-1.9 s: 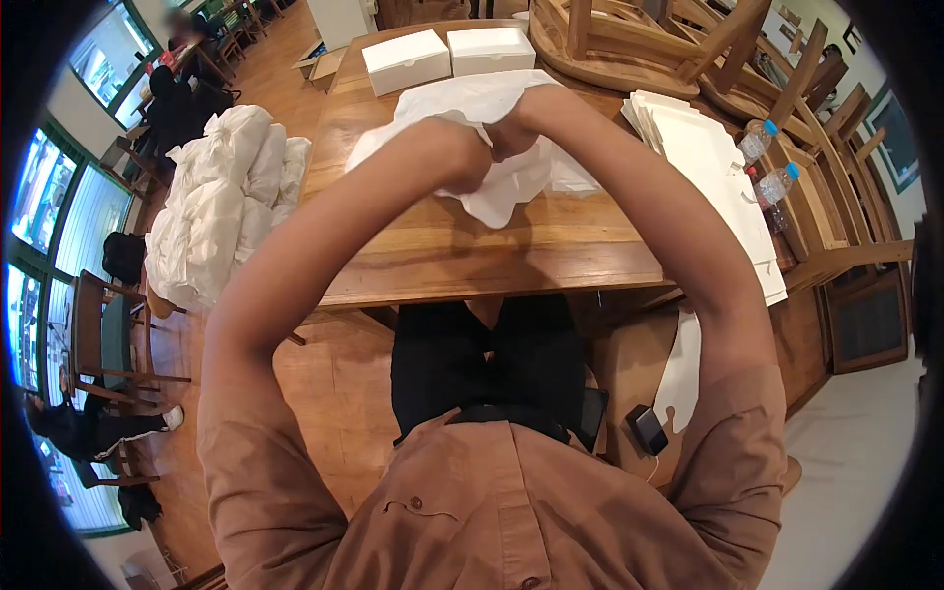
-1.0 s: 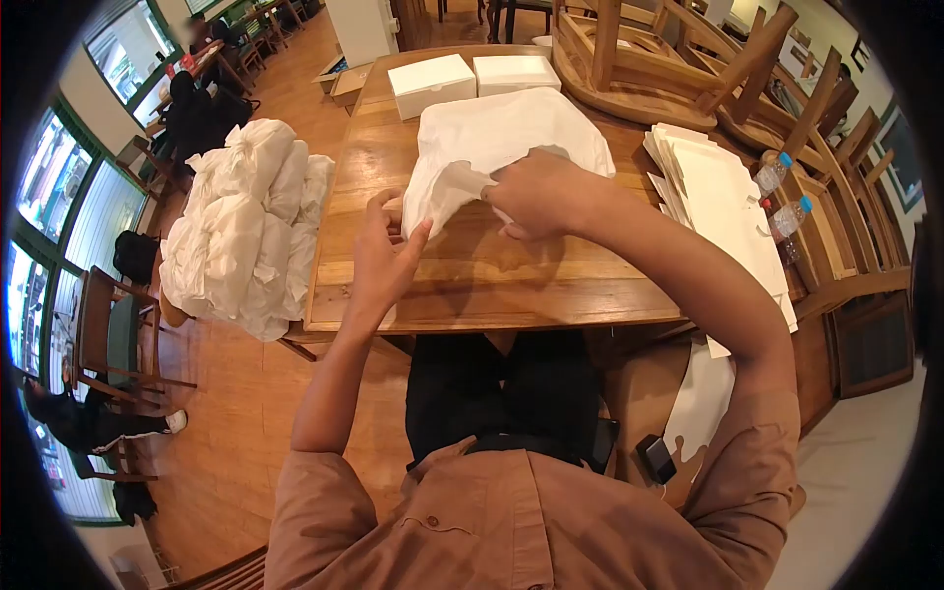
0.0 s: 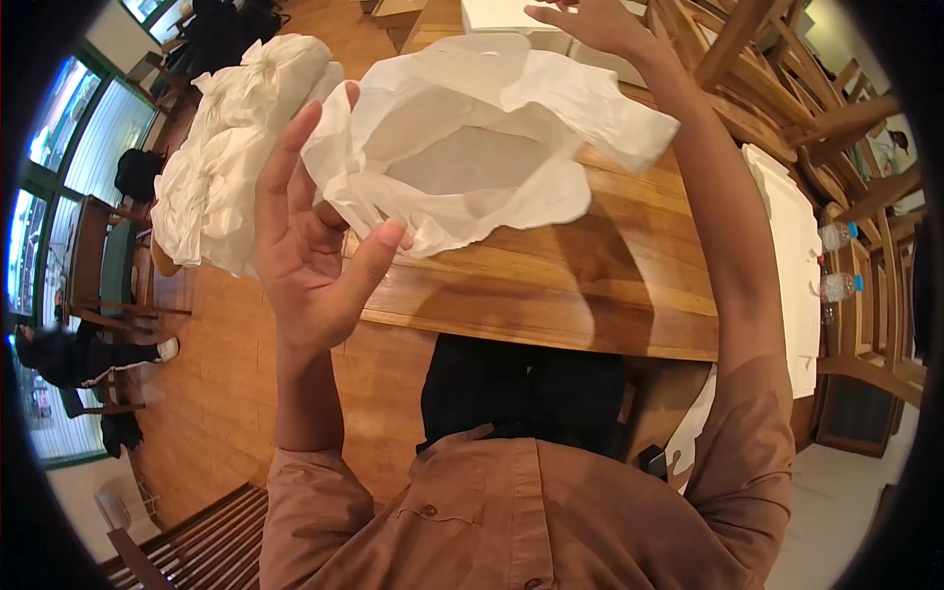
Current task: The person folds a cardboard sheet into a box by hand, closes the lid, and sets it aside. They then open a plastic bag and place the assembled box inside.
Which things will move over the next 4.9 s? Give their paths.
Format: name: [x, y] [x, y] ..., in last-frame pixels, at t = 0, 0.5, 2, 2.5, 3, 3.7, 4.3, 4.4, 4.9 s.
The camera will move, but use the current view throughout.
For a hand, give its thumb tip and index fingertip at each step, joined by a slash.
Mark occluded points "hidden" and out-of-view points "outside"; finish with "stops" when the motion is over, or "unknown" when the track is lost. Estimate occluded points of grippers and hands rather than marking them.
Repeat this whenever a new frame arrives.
white plastic bag: [472, 147] [452, 137] [580, 297] [737, 298] [685, 341] [614, 310] [583, 171] [594, 165] [662, 283]
white cardboard box: [501, 15] [499, 32] [634, 150] [892, 247] [814, 291] [872, 374] [724, 363] [715, 349] [655, 288]
left hand: [398, 215]/[309, 97] [369, 242]/[280, 135] [462, 324]/[439, 179] [676, 270]/[700, 133] [598, 242]/[591, 59] [540, 222]/[549, 105] [553, 189]/[580, 37] [570, 178]/[625, 53] [601, 218]/[615, 141]
right hand: [531, 15]/outside [484, 54]/[512, 6] [634, 177]/[648, 114] unknown

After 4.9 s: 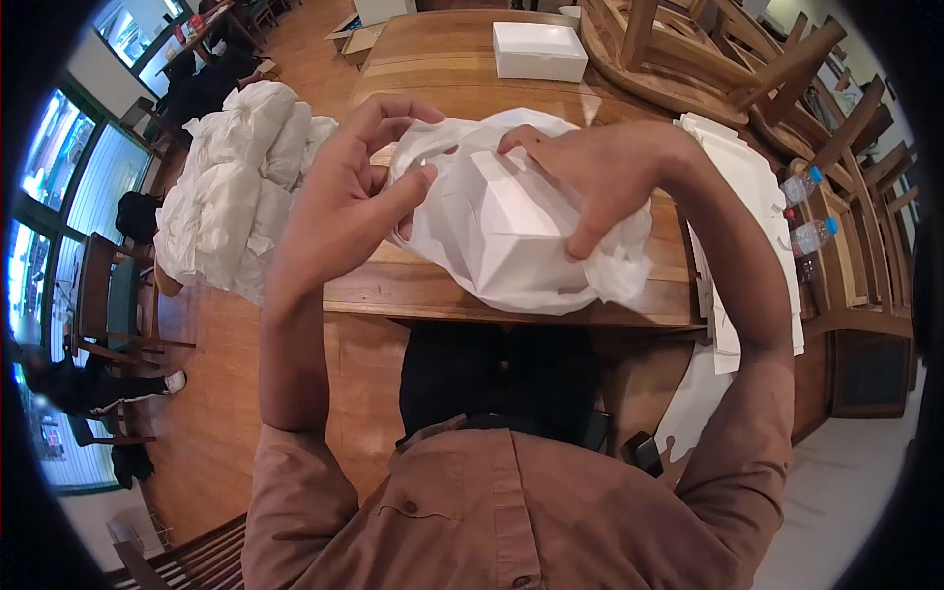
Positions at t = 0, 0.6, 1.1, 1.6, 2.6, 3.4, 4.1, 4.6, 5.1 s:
white plastic bag: [509, 214] [508, 195] [519, 186] [491, 204] [506, 176] [477, 138] [457, 114] [444, 105] [453, 106]
white cardboard box: [525, 229] [520, 217] hidden hidden hidden hidden [447, 112] [441, 101] [421, 114]
left hand: [430, 169]/[437, 114] [339, 105]/[358, 93] [429, 102]/[491, 129] [433, 143]/[455, 152] [492, 297]/[464, 257] [453, 247]/[424, 222] [402, 183]/[376, 159] [382, 149]/[357, 128] [380, 144]/[362, 111]
right hand: [579, 248]/[511, 146] [542, 239]/[520, 157] [518, 181]/[499, 129] [550, 205]/[531, 163] [511, 228]/[489, 174] [460, 165]/[459, 127] [429, 152]/[446, 118] [455, 192]/[458, 154] [439, 147]/[404, 82]

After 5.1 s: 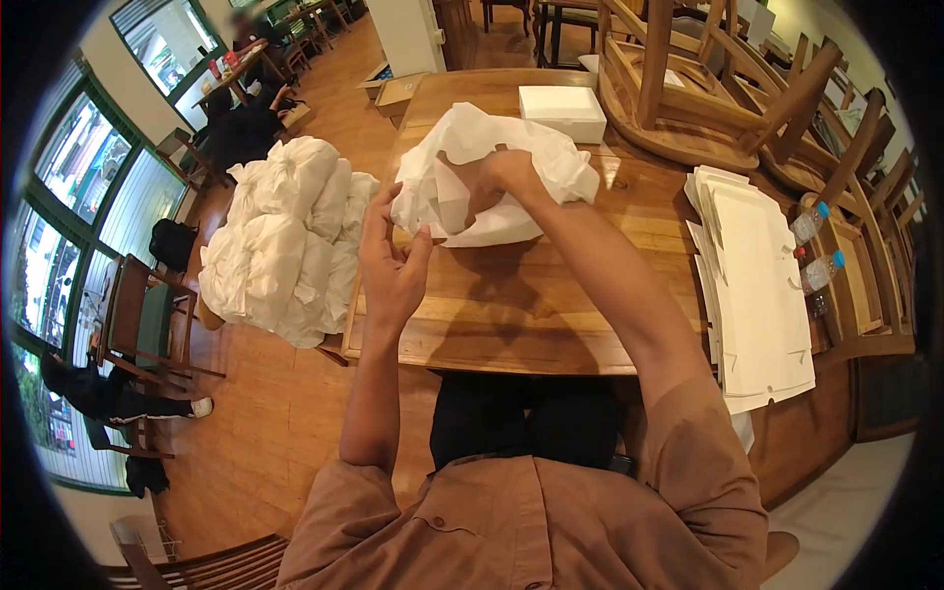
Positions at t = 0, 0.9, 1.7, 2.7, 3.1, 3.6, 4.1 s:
white cardboard box: [459, 186] hidden [487, 179] stops
left hand: [426, 221]/[410, 190] [484, 246]/[492, 248] [522, 453]/[533, 440] [534, 463]/[549, 450] [518, 457]/[536, 431] [479, 427]/[488, 412] [416, 219]/[339, 160]
right hand: [474, 216]/[442, 153] [446, 159]/[449, 146] [482, 223]/[466, 185] [605, 488]/[600, 481] [562, 455]/[548, 452] [470, 476]/[454, 472] [570, 225]/[637, 135]

